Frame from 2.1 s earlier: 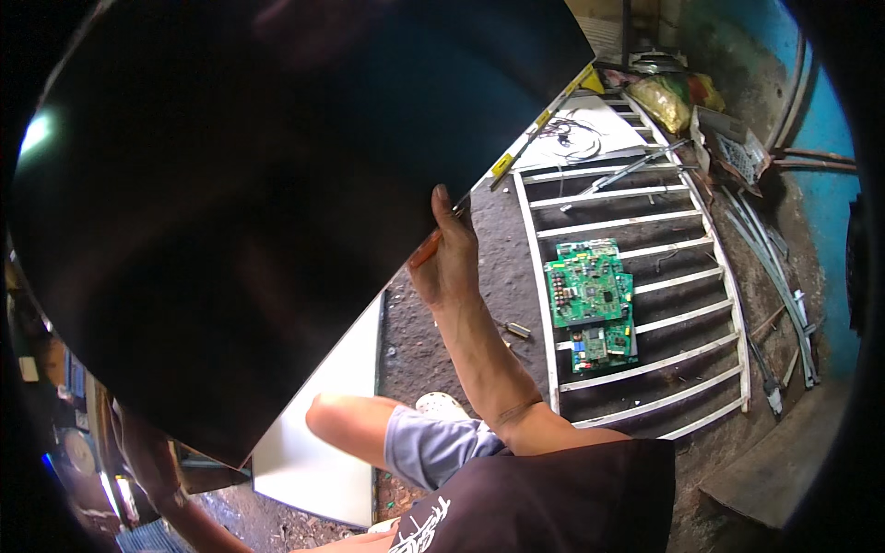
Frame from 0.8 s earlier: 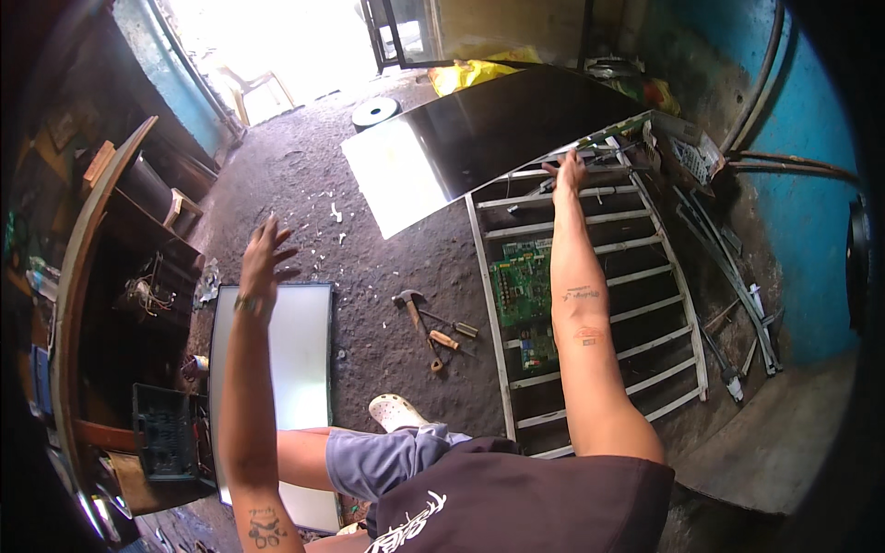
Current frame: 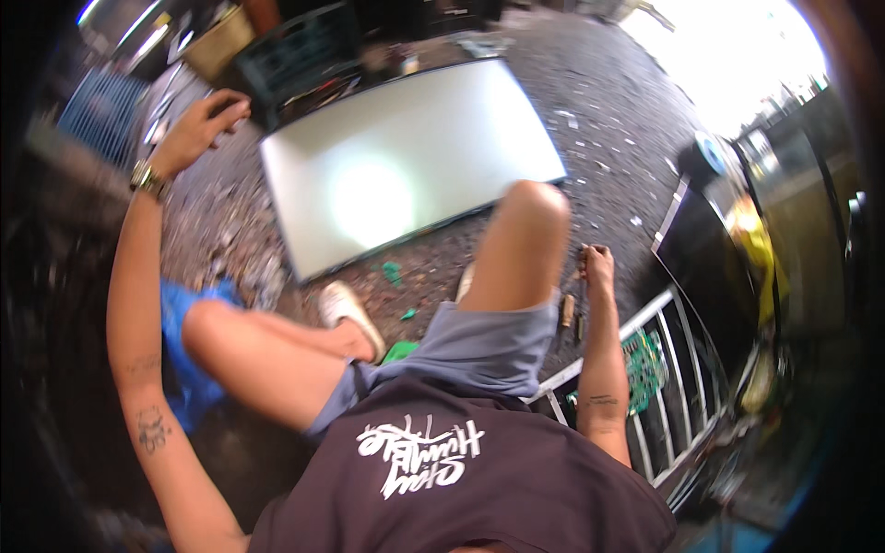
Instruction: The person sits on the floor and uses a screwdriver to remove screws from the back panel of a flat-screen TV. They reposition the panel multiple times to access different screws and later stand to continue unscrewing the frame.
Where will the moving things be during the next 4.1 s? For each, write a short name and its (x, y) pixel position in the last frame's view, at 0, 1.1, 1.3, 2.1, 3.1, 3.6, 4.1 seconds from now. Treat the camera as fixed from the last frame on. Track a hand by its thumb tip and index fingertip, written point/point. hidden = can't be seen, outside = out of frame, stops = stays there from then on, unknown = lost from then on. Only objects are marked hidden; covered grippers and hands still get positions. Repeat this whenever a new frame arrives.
silver TV backlight panel with black frame: (408, 159) (408, 159) (408, 159) (408, 159) (405, 202) (403, 185) (398, 181)
small orange-handled screwdriver: hidden (471, 252) (456, 248) (448, 246) (444, 244) hidden hidden
left hand: (239, 108)/(243, 106) (346, 286)/(339, 282) (349, 285)/(343, 282) (346, 284)/(343, 279) (318, 260)/(303, 255) (272, 224)/(272, 236) (271, 207)/(254, 215)
right hand: (585, 245)/(586, 245) (465, 251)/(468, 247) (452, 248)/(456, 245) (444, 244)/(447, 241) (440, 243)/(451, 247) (442, 253)/(451, 254) (444, 239)/(457, 243)

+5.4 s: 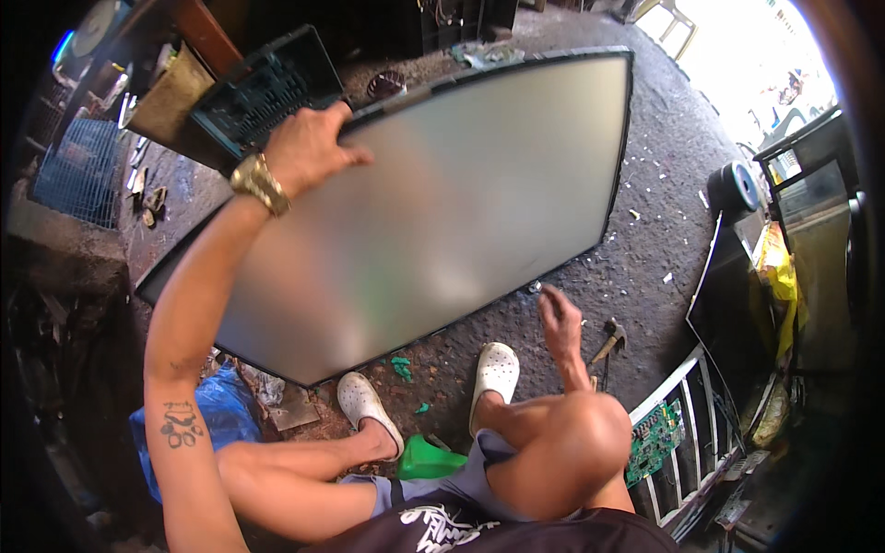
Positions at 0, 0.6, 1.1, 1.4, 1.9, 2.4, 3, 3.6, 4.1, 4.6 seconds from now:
silver TV backlight panel with black frame: (422, 214) (434, 292) (423, 294) (434, 285) (465, 293) (480, 311) (484, 317) (487, 310) (483, 291) (470, 291)
small orange-handled screwdriver: hidden (694, 397) (714, 418) (715, 394) (700, 255) (688, 242) (690, 239) (697, 263) (694, 250) (694, 241)
left hand: (367, 159)/(336, 121) (401, 312)/(354, 276) (258, 371)/(234, 348) (275, 357)/(244, 313) (664, 249)/(648, 176) (673, 255)/(659, 193) (676, 257)/(662, 196) (673, 259)/(659, 198) (675, 245)/(663, 186) (666, 248)/(674, 200)
right hand: (542, 300)/(545, 288) (688, 402)/(695, 382) (705, 432)/(715, 413) (710, 405)/(719, 385) (700, 264)/(696, 247) (691, 249)/(684, 232) (700, 245)/(683, 230) (698, 252)/(719, 233) (699, 249)/(715, 238) (705, 248)/(712, 231)

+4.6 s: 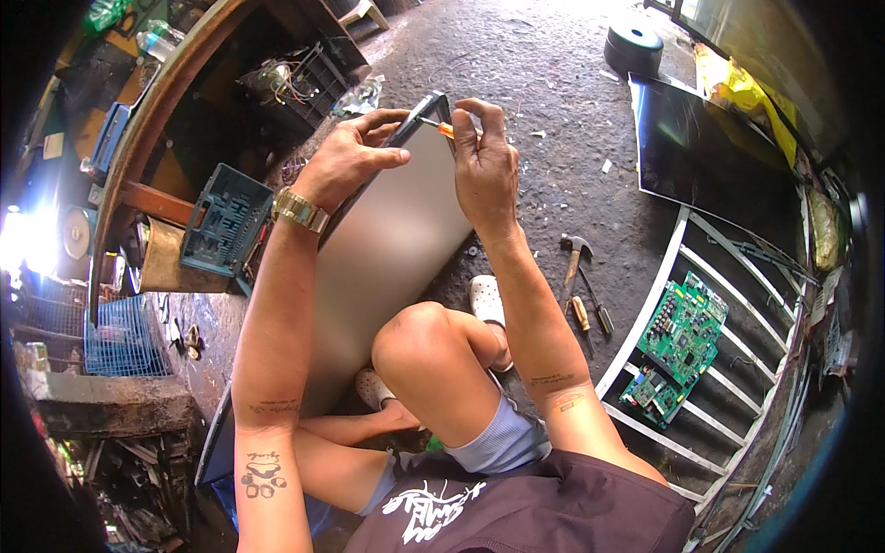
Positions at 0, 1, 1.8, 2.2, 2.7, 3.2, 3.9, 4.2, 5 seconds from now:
silver TV backlight panel with black frame: (357, 276) (357, 274) (329, 306) (325, 301) (331, 294) (338, 289) (316, 327) stops
small orange-handled screwdriver: (444, 129) (447, 131) (395, 204) (397, 197) (379, 193) (372, 197) (386, 182) (394, 161) (394, 168)
left hand: (406, 157)/(410, 117) (381, 122)/(400, 120) (361, 223)/(365, 190) (366, 217)/(372, 187) (360, 216)/(360, 181) (355, 210)/(358, 176) (313, 283)/(310, 244) (293, 299)/(288, 262) (286, 298)/(278, 269)
right hand: (456, 124)/(465, 104) (449, 125)/(461, 101) (382, 207)/(385, 194) (385, 198)/(390, 186) (383, 190)/(389, 175) (362, 191)/(374, 175) (390, 179)/(398, 150) (397, 150)/(402, 128) (397, 158)/(405, 145)

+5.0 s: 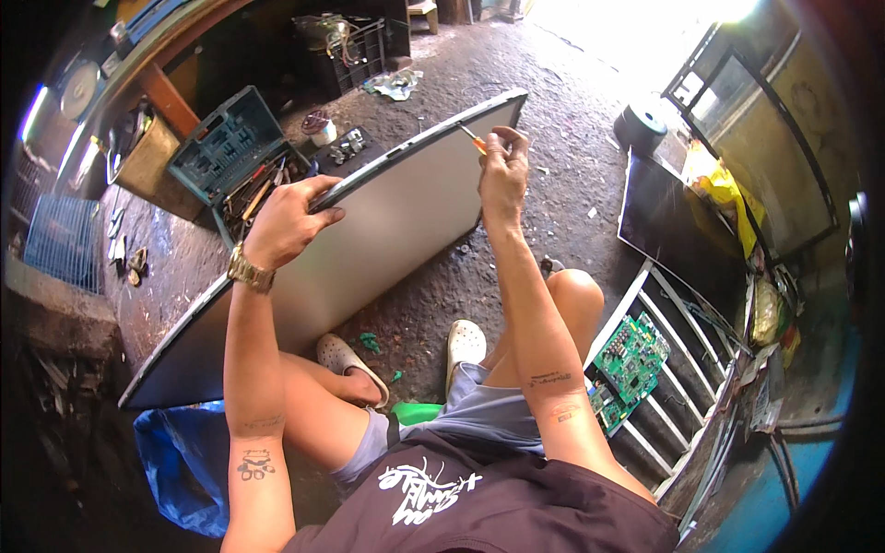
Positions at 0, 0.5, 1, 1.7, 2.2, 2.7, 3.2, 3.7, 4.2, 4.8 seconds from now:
silver TV backlight panel with black frame: (353, 256) (355, 241) (350, 241) (306, 277) (303, 283) (303, 279) (304, 279) (311, 261) (303, 264) (291, 272)
small orange-handled screwdriver: (478, 142) (484, 132) (472, 128) (335, 222) (332, 218) (335, 219) (330, 212) (324, 205) (328, 207) (333, 205)
left hand: (340, 214)/(338, 185) (337, 213)/(332, 186) (338, 216)/(334, 188) (302, 215)/(286, 209) (307, 217)/(289, 212) (307, 218)/(289, 212) (309, 218)/(292, 209) (300, 210)/(286, 203) (301, 212)/(288, 202) (308, 213)/(289, 208)
right hand: (488, 136)/(493, 129) (487, 123)/(492, 116) (479, 132)/(481, 127) (333, 232)/(335, 213) (331, 228)/(332, 208) (332, 226)/(333, 206) (330, 217)/(334, 193) (321, 207)/(336, 180) (334, 204)/(348, 177) (335, 203)/(352, 177)

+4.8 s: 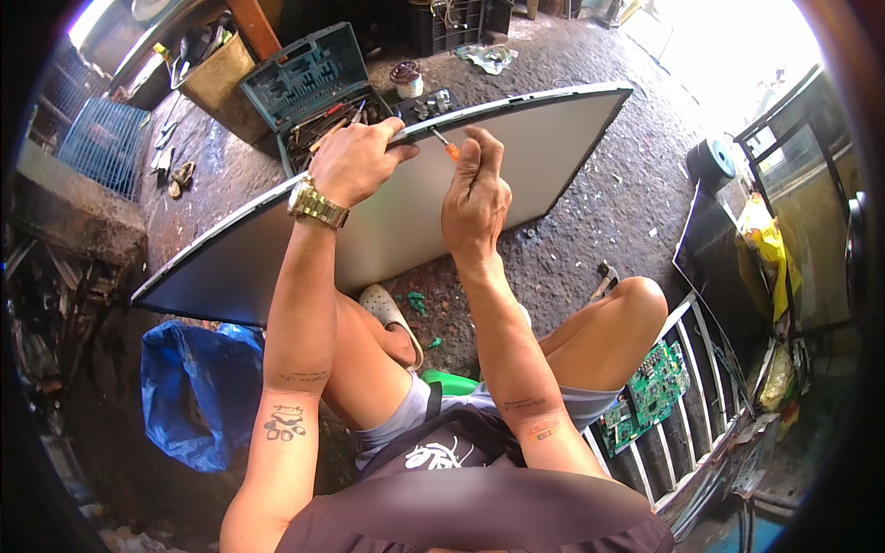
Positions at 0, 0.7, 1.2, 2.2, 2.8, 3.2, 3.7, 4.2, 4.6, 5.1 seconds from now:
silver TV backlight panel with black frame: (380, 207) (385, 204) (420, 191) (445, 172) (415, 212) (415, 209) (416, 215) (419, 215) (419, 219) (400, 210)
small orange-handled screwdriver: (451, 149) (458, 105) (463, 79) (629, 95) (551, 207) (458, 174) (439, 175) (438, 169) (441, 170) (434, 159)
left hand: (417, 151)/(393, 141) (409, 157)/(392, 136) (232, 243)/(216, 221) (370, 165)/(341, 152) (383, 181)/(353, 159) (410, 166)/(388, 139) (421, 160)/(401, 143) (416, 161)/(406, 155) (426, 169)/(405, 153) (379, 178)/(374, 147)
right hand: (455, 148)/(478, 127) (488, 131)/(480, 103) (467, 126)/(457, 92) (602, 121)/(600, 94) (544, 217)/(546, 198) (446, 178)/(451, 162) (430, 177)/(438, 169) (442, 168)/(440, 177) (437, 173)/(454, 162) (431, 163)/(448, 144)

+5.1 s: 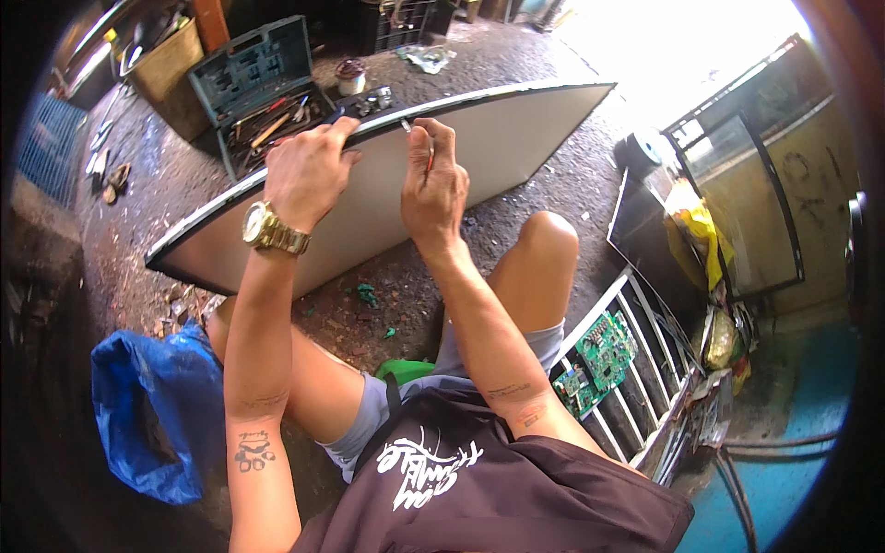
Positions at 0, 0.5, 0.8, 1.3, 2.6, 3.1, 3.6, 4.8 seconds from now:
silver TV backlight panel with black frame: (373, 187) (374, 187) (372, 186) (354, 199) (334, 174) (312, 179) (304, 163) (446, 150)
small orange-handled screwdriver: (412, 135) (421, 144) (424, 140) (379, 197) (416, 148) hidden hidden hidden
long thin white strip: (304, 287) (304, 287) (304, 287) (304, 287) (304, 287) (302, 290) (300, 293) (345, 182)
left hand: (354, 155)/(349, 126) (357, 161)/(354, 126) (356, 158)/(355, 125) (360, 159)/(358, 126) (149, 169)/(165, 165) (291, 292)/(284, 288) (309, 298)/(307, 291) (242, 171)/(235, 160)
right hand: (411, 139)/(425, 123) (426, 145)/(440, 132) (430, 142)/(445, 128) (412, 147)/(403, 148) (337, 99)/(341, 76) (301, 127)/(302, 106) (299, 123)/(307, 105) (350, 203)/(352, 201)

